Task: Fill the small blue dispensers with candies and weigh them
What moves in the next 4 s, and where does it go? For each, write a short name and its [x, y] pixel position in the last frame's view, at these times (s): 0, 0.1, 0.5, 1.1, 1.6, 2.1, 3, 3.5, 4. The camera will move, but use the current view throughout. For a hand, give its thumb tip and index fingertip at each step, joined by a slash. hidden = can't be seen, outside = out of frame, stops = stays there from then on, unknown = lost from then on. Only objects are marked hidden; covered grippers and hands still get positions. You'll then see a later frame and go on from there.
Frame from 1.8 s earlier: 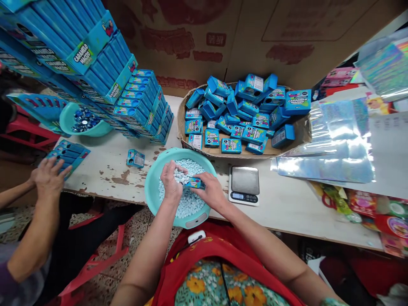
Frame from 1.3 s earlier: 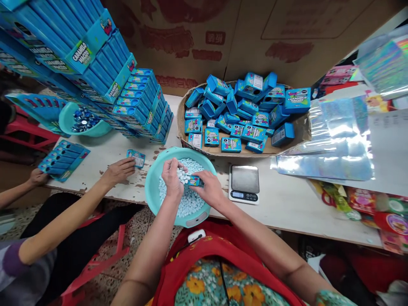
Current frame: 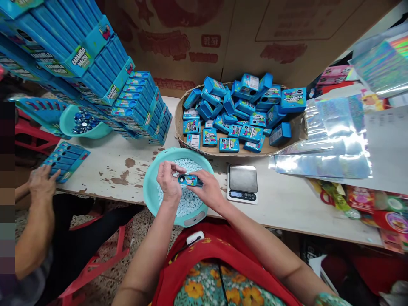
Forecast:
small blue candy dispenser: [189, 180] [189, 180] [189, 178] [211, 177] [194, 183] [190, 187] [190, 182] [190, 182] [191, 178]
left hand: [167, 161]/[175, 166] [167, 161]/[175, 166] [171, 162]/[179, 168] [194, 177]/[188, 173] [176, 175]/[175, 177] [167, 167]/[169, 172] [167, 161]/[173, 169] [163, 158]/[172, 169] [165, 155]/[172, 169]
right hand: [188, 186]/[188, 175] [188, 186]/[187, 175] [187, 184]/[187, 172] [211, 185]/[213, 173] [194, 188]/[195, 177] [188, 193]/[189, 182] [188, 189]/[187, 178] [188, 188]/[188, 177] [189, 186]/[190, 174]

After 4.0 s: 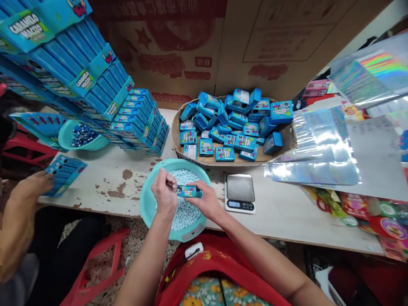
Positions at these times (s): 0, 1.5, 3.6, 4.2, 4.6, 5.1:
small blue candy dispenser: [188, 191] [257, 182] [247, 189] stops
small blue candy dispenser: [245, 143] [240, 145] [200, 201] [185, 199] [184, 197] [183, 196]
left hand: [162, 171]/[169, 184] [242, 157]/[240, 135] unknown
right hand: [186, 200]/[187, 188] [277, 185]/[275, 175] [196, 202]/[196, 193] [185, 204]/[183, 194] [183, 204]/[181, 193] [182, 203]/[181, 192]

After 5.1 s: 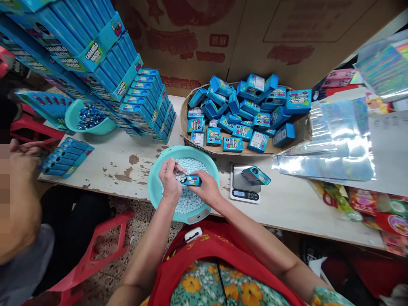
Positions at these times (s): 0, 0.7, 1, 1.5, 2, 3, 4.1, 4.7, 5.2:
small blue candy dispenser: [191, 180] [205, 176] [202, 177] [190, 181] [193, 180] [194, 182] [194, 183] [298, 202] [289, 194]
left hand: [173, 160]/[178, 166] [194, 184]/[186, 178] [187, 179]/[186, 179] [170, 162]/[171, 164] [171, 158]/[174, 163] [175, 157]/[178, 165] [187, 163]/[189, 171] [185, 175]/[184, 178] [183, 164]/[187, 167]
right hand: [190, 187]/[189, 176] [201, 183]/[204, 173] [199, 182]/[202, 173] [188, 189]/[189, 179] [191, 186]/[191, 176] [192, 185]/[191, 175] [194, 188]/[193, 180] [302, 201]/[313, 200] [276, 188]/[300, 181]

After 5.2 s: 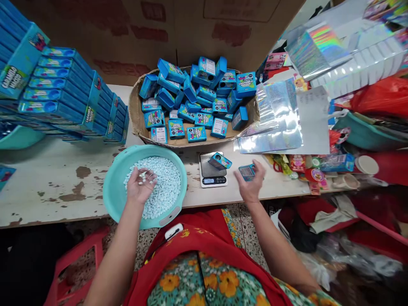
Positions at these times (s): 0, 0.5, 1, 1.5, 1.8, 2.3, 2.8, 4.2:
small blue candy dispenser: [220, 162] [173, 181] [163, 183] [164, 178] [181, 176] [217, 165] stops
small blue candy dispenser: [154, 119] [154, 119] [154, 119] [154, 119] [154, 119] [153, 118] [177, 171] [166, 185]
left hand: [142, 167]/[147, 171] [128, 165]/[140, 175] [132, 170]/[141, 170] [141, 169]/[152, 166] [126, 156]/[131, 155] [170, 120]/[157, 113] [169, 175]/[168, 159] [132, 178]/[135, 177]
right hand: [235, 172]/[252, 161] [170, 188]/[169, 177] [161, 190]/[159, 178] [161, 184]/[161, 174] [180, 182]/[182, 172] [219, 165]/[228, 153] [185, 179]/[190, 157] [160, 194]/[164, 182]

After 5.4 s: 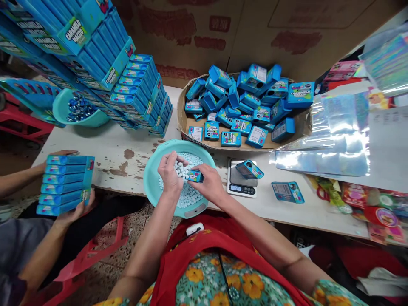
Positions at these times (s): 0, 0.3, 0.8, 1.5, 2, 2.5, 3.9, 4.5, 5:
small blue candy dispenser: [250, 170] [250, 170] [250, 170] [250, 170] [250, 170] [250, 170] [250, 170] [250, 170] [197, 154]
small blue candy dispenser: [194, 176] [194, 174] [196, 174] [201, 168] [188, 179] [190, 175] [188, 174] [259, 212] [258, 177]
left hand: [175, 152]/[177, 158] [177, 152]/[180, 157] [179, 154]/[184, 159] [189, 176]/[188, 173] [170, 161]/[171, 163] [170, 153]/[172, 158] [168, 147]/[174, 159] [233, 163]/[239, 157] [205, 160]/[198, 145]
right hand: [190, 180]/[191, 170] [192, 180]/[192, 170] [193, 181]/[195, 171] [198, 173]/[201, 164] [187, 182]/[187, 174] [187, 181]/[189, 171] [187, 179]/[189, 169] [260, 216]/[263, 208] [259, 180]/[264, 175]

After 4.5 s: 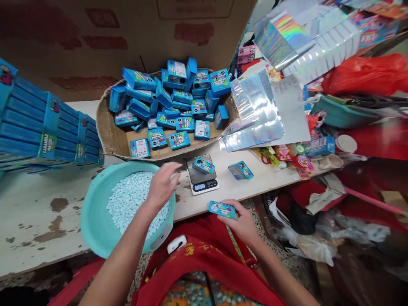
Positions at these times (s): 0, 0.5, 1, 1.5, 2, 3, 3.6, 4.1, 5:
small blue candy dispenser: [203, 166] [138, 179] [52, 221] [52, 225] stops
small blue candy dispenser: [221, 209] [211, 175] [202, 168] [202, 168] [204, 169] [147, 199] [155, 202] [195, 177] [203, 168]
left hand: [178, 175]/[182, 167] [140, 189]/[126, 175] [63, 219]/[39, 216] [164, 196]/[166, 192] [160, 196]/[162, 192] [116, 196]/[125, 196] [125, 193]/[134, 191] [135, 198]/[132, 192] [149, 194]/[148, 190]
right hand: [220, 216]/[221, 205] [209, 180]/[214, 171] [226, 186]/[227, 177] [222, 195]/[223, 191] [215, 179]/[217, 171] [139, 216]/[138, 203] [144, 220]/[147, 205] [193, 187]/[196, 176] [224, 195]/[225, 191]

